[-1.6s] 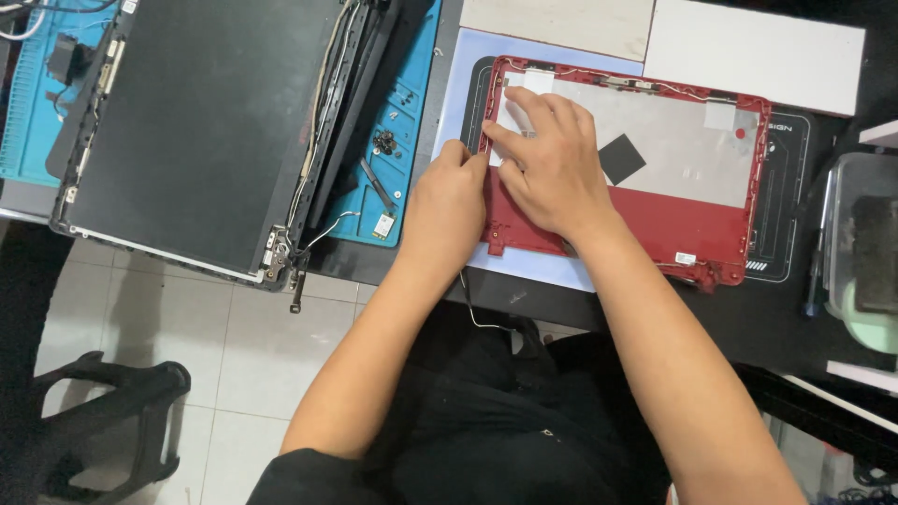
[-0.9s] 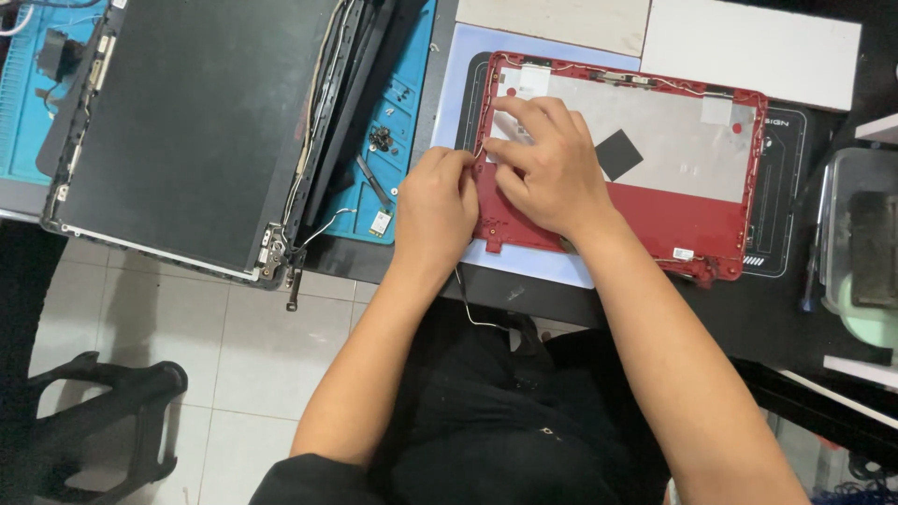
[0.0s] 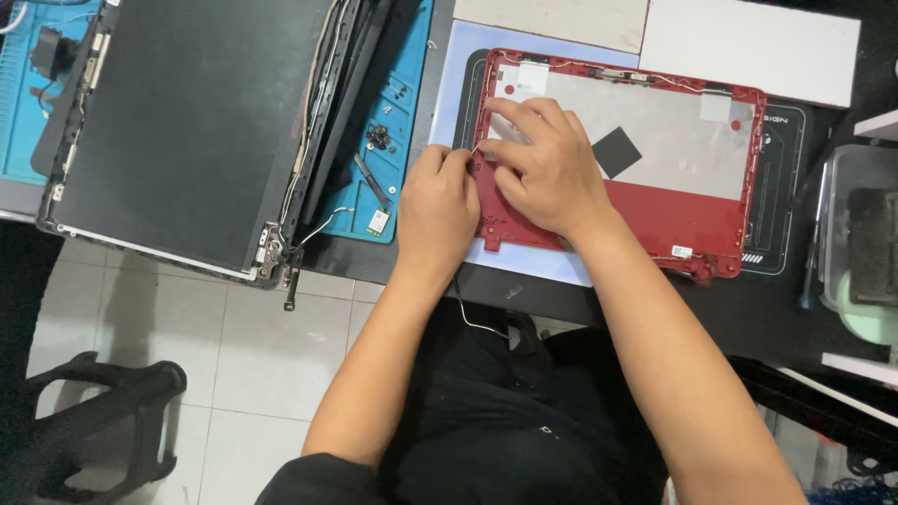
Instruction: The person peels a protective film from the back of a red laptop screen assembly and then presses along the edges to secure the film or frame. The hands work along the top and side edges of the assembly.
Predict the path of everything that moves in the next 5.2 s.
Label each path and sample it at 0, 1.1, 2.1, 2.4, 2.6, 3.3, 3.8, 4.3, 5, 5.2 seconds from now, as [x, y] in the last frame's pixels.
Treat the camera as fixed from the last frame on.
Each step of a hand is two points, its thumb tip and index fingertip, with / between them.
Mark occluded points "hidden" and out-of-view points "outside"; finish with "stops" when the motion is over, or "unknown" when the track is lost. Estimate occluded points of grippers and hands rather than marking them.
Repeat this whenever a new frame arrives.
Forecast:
thin white antenna cable: [476, 151] [473, 167] [469, 173] [468, 166] [470, 165] [471, 169] [464, 186] [463, 196] stops
left hand: [466, 171]/[468, 156] [473, 182]/[466, 175] [469, 193]/[459, 198] [464, 185]/[456, 194] [471, 193]/[458, 199] [465, 191]/[454, 204] [463, 207]/[452, 221] [475, 234]/[458, 236] [450, 226]/[447, 224] [446, 225]/[445, 213]
right hand: [505, 166]/[487, 150] [501, 172]/[483, 161] [497, 180]/[477, 166] [496, 172]/[482, 151] [497, 170]/[486, 149] [500, 162]/[493, 141] [497, 165]/[493, 144] [497, 162]/[493, 141] [500, 171]/[480, 156] [497, 174]/[478, 165]

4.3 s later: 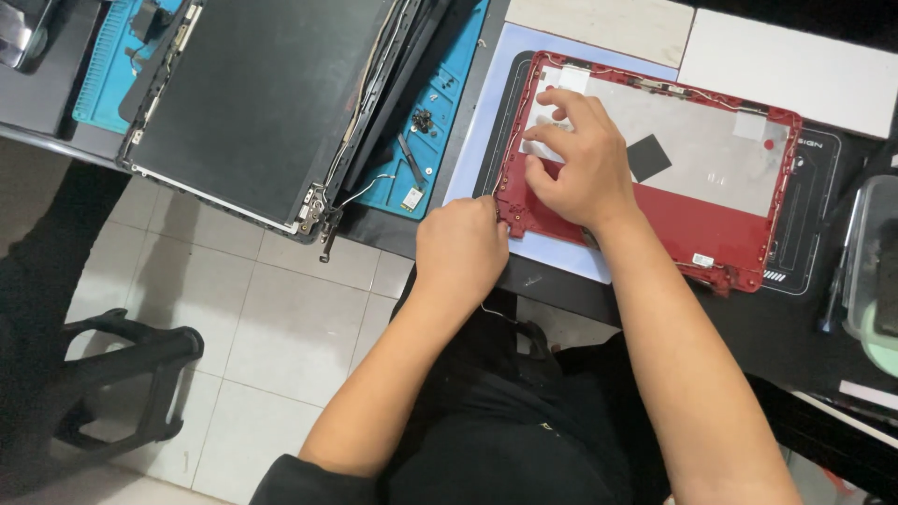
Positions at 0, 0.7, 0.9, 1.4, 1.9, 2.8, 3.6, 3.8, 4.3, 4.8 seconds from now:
left hand: [504, 225]/[488, 226] [482, 215]/[478, 213] [478, 214]/[478, 203] [490, 204]/[484, 206] [497, 197]/[486, 209] [501, 201]/[494, 209] [499, 206]/[485, 214] [502, 204]/[490, 209] [499, 200]/[492, 203] [497, 192]/[489, 193]
right hand: [533, 159]/[530, 138] [535, 166]/[517, 150] [532, 169]/[515, 159] [528, 175]/[515, 166] stops

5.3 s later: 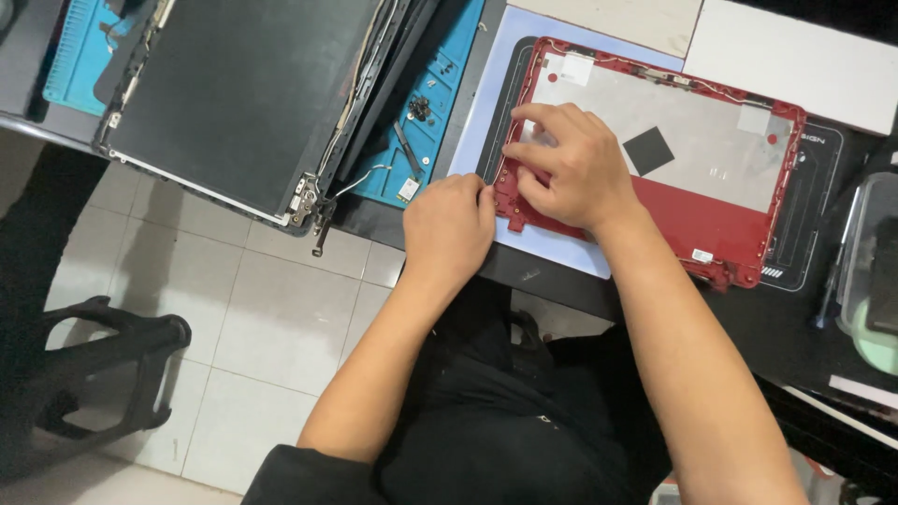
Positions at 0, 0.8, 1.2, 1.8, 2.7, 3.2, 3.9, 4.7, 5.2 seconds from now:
right hand: [525, 168]/[511, 155] [520, 176]/[508, 164] [520, 175]/[510, 163] [521, 176]/[510, 164] [520, 175]/[510, 161] [521, 174]/[509, 165] [523, 172]/[510, 169] [524, 172]/[508, 171] [525, 176]/[509, 177]

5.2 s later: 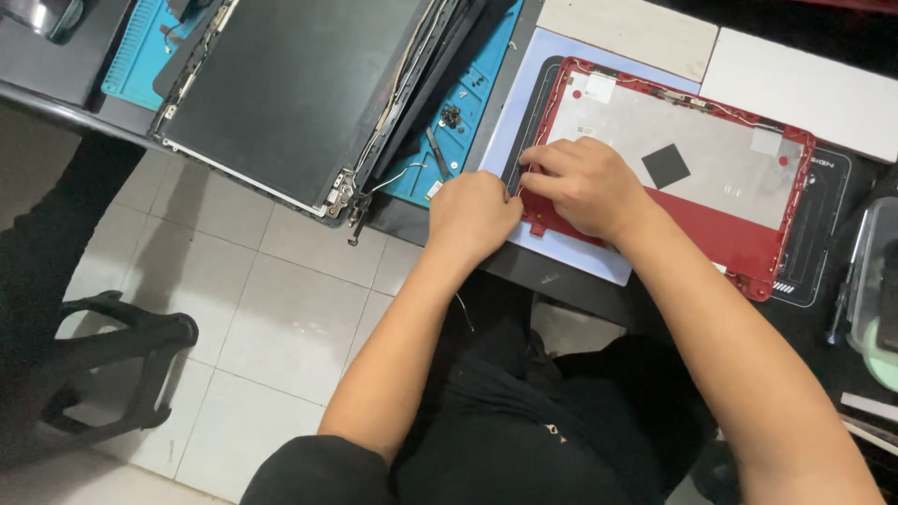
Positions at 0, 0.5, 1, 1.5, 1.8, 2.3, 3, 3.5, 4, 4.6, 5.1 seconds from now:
right hand: [547, 186]/[532, 186] [545, 178]/[530, 181] [547, 182]/[528, 179] [549, 187]/[530, 182] [546, 194]/[527, 186] [552, 188]/[533, 182] [555, 189]/[537, 183] [578, 168]/[560, 156] [561, 183]/[533, 176] [565, 176]/[542, 166] [557, 187]/[531, 178]

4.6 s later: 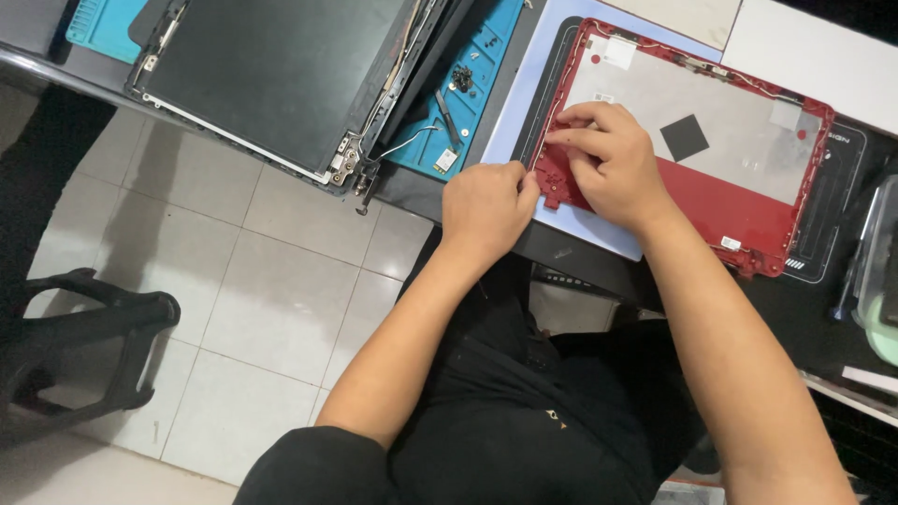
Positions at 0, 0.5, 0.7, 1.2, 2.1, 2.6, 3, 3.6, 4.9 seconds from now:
left hand: [534, 173]/[518, 188] [534, 176]/[515, 189] [533, 175]/[516, 187] [530, 175]/[513, 189] [531, 175]/[514, 189] [526, 179]/[529, 164] [525, 188]/[529, 168] [517, 187]/[517, 186] [521, 189]/[526, 173]
right hand: [576, 149]/[553, 138] [567, 160]/[541, 150] [566, 162]/[542, 152] [567, 154]/[550, 144] [559, 168]/[539, 156] [556, 166]/[542, 156] [557, 165]/[540, 154] [559, 167]/[544, 157] [556, 169]/[537, 159]

